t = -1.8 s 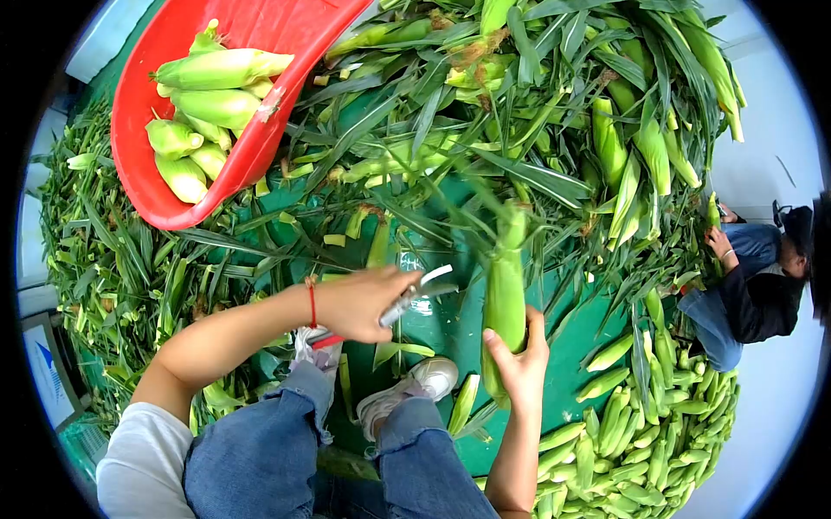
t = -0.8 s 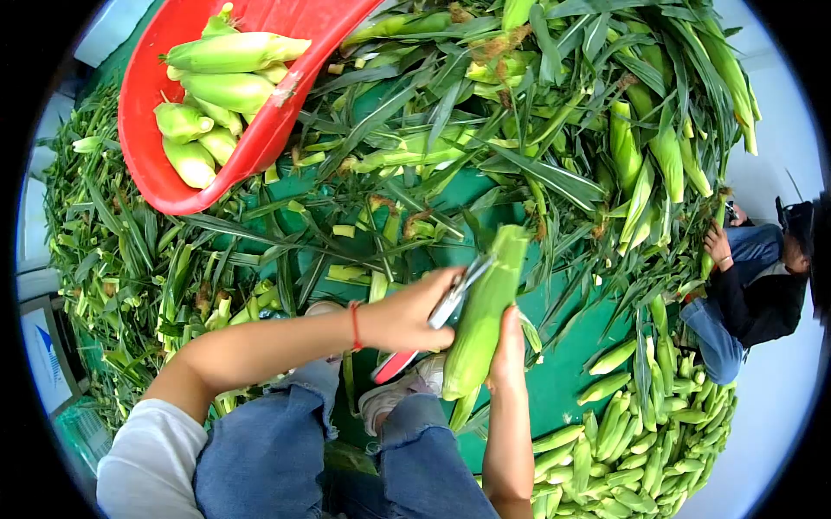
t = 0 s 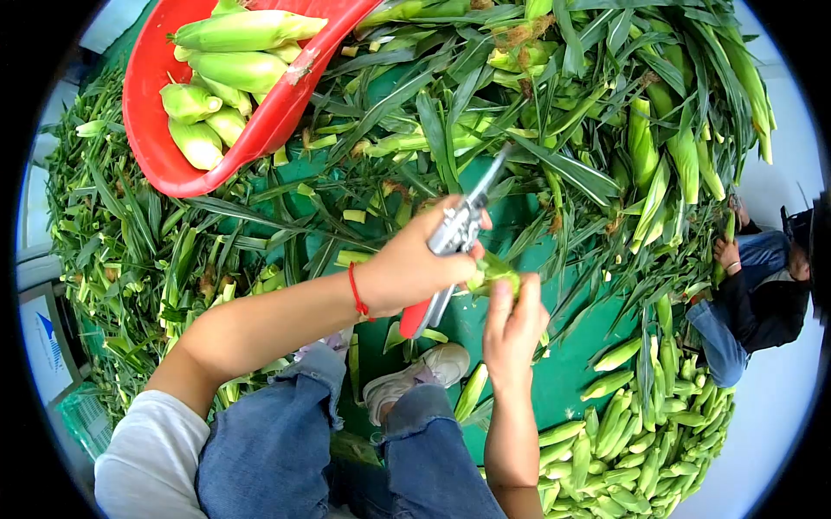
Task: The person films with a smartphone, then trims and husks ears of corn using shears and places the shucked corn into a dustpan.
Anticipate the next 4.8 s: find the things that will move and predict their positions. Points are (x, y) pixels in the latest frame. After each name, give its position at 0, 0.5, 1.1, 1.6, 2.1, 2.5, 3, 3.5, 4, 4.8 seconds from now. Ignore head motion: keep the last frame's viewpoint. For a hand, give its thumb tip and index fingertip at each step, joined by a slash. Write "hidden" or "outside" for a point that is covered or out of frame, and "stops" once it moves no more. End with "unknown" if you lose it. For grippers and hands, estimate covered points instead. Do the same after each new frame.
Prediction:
red-handled shears: (457, 228) (424, 229) (244, 285) (352, 212) (396, 245) (389, 239) (431, 239) (398, 257) (454, 323) (427, 284)
green ear of corn: (493, 278) (498, 288) (251, 173) (250, 30) stops
green ear of corn: (683, 160) (683, 160) (683, 160) (628, 137) (446, 241) (441, 241) (478, 271) (555, 310) (581, 320) (524, 289)
left hand: (468, 267)/(489, 222) (447, 271)/(461, 231) (209, 181)/(243, 159) (388, 238)/(387, 181) (445, 265)/(430, 221) (431, 206)/(450, 207) (469, 275)/(460, 234) (407, 283)/(403, 224) (469, 351)/(471, 322) (417, 309)/(456, 247)
right hand: (494, 283)/(506, 291) (514, 314)/(520, 266) (607, 185)/(625, 168) (600, 181)/(605, 188) (428, 349)/(471, 315) (451, 322)/(477, 284) (494, 290)/(479, 258) (595, 316)/(572, 276) (598, 327)/(588, 296) (504, 322)/(536, 296)

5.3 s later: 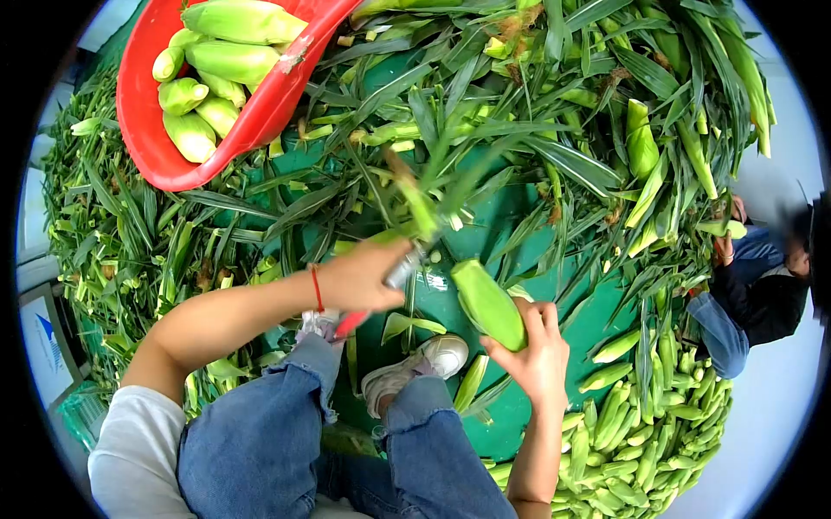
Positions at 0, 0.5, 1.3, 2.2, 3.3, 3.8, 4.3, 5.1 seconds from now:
red-handled shears: (400, 272) (444, 235) (440, 226) (439, 261) (287, 218) (402, 319) (405, 312) (444, 322)
green ear of corn: (491, 306) (477, 313) (482, 277) (497, 309) (170, 32) stops
green ear of corn: (641, 140) (641, 140) (641, 140) (641, 140) (597, 168) (467, 313) (556, 328) (550, 312)
left hand: (397, 299)/(405, 268) (467, 265)/(474, 219) (461, 263)/(470, 225) (475, 307)/(477, 248) (336, 255)/(332, 168) (423, 355)/(424, 301) (428, 355)/(439, 285) (453, 353)/(457, 315)
right hand: (488, 343)/(520, 302) (485, 316)/(483, 289) (462, 304)/(500, 307) (490, 376)/(518, 268) (615, 194)/(621, 155) (480, 344)/(517, 313) (645, 324)/(619, 280) (601, 328)/(592, 296)

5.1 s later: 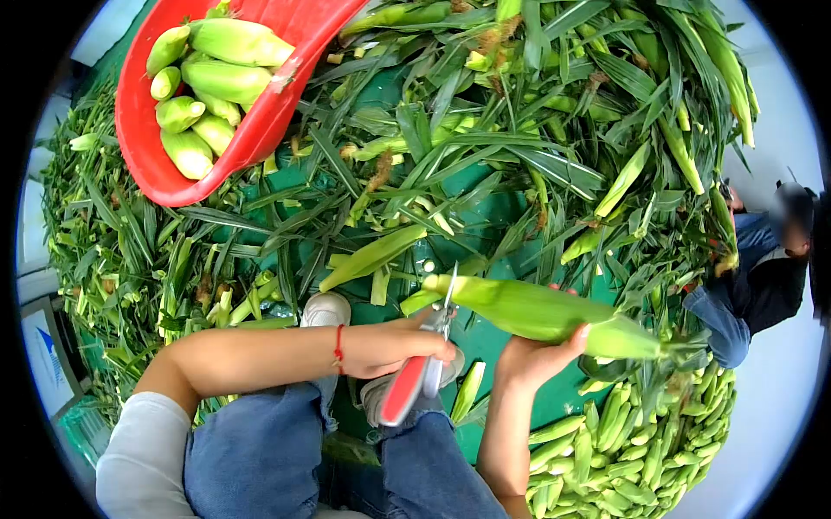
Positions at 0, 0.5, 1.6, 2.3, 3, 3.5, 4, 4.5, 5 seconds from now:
red-handled shears: (436, 327) (440, 308) (411, 251) (382, 265) (408, 197) (417, 250) (421, 245) (393, 245) (327, 314)
green ear of corn: (539, 313) (530, 300) (496, 322) (500, 293) (498, 334) (452, 324) (471, 292) (454, 300) (498, 346)
left hand: (445, 356)/(449, 320) (434, 332)/(449, 280) (404, 281)/(428, 220) (380, 288)/(377, 265) (429, 226)/(434, 186) (427, 288)/(447, 247) (441, 286)/(454, 234) (409, 282)/(428, 243) (324, 335)/(337, 298)
right hand: (590, 326)/(580, 296) (557, 298)/(561, 281) (499, 324)/(508, 305) (489, 325)/(523, 294) (551, 318)/(482, 313) (440, 353)/(459, 312) (477, 288)/(477, 284) (522, 301)/(490, 301) (605, 331)/(566, 304)

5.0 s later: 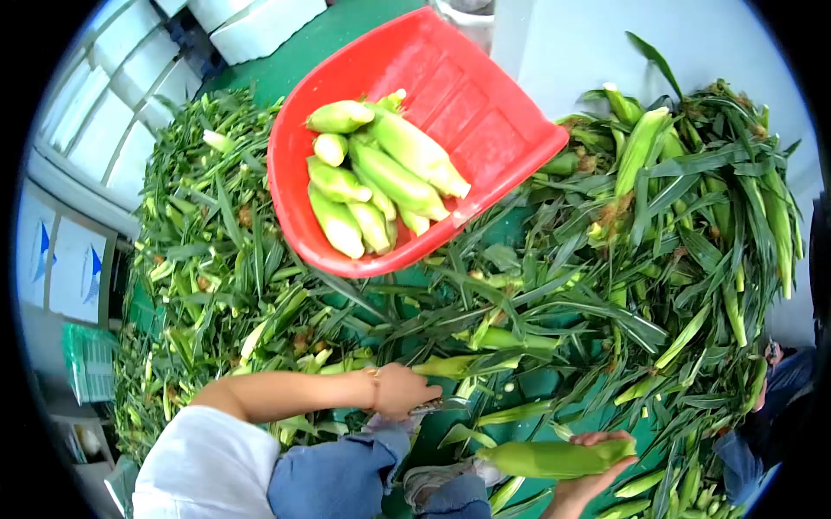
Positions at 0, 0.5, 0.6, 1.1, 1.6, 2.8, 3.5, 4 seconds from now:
red-handled shears: (426, 404) (343, 320) (343, 165) (478, 296) (499, 429) (512, 440) (517, 436) (461, 377)
green ear of corn: (556, 458) (382, 228) (365, 139) (392, 105) stops
green ear of corn: hidden hidden hidden (638, 274) (536, 443) (596, 443) (575, 434) (570, 434)
left hand: (418, 419)/(438, 394) (360, 224)/(406, 225) (339, 136)/(384, 134) (496, 332)/(504, 280) (510, 453)/(516, 432) (521, 453)/(522, 438) (509, 455)/(535, 420) (474, 366)/(486, 373)
right hand: (638, 455)/(615, 433) (603, 321)/(610, 304) (629, 307)/(640, 291) (643, 291)/(654, 264) (576, 438)/(583, 427) (615, 454)/(622, 427) (610, 442)/(597, 418) (601, 431)/(582, 412)

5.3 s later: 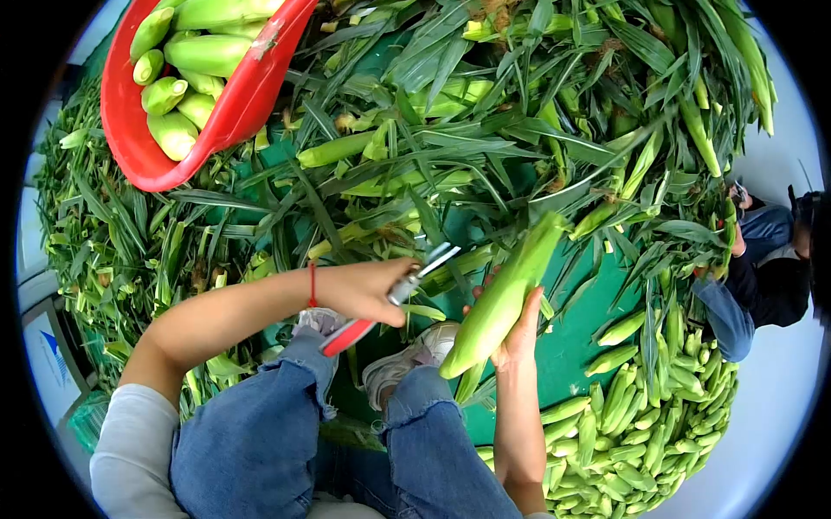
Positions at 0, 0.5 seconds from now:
red-handled shears: (403, 289) (412, 177)
left hand: (399, 323)/(419, 271) (417, 203)/(429, 160)
right hand: (547, 289)/(495, 271) (540, 273)/(485, 266)

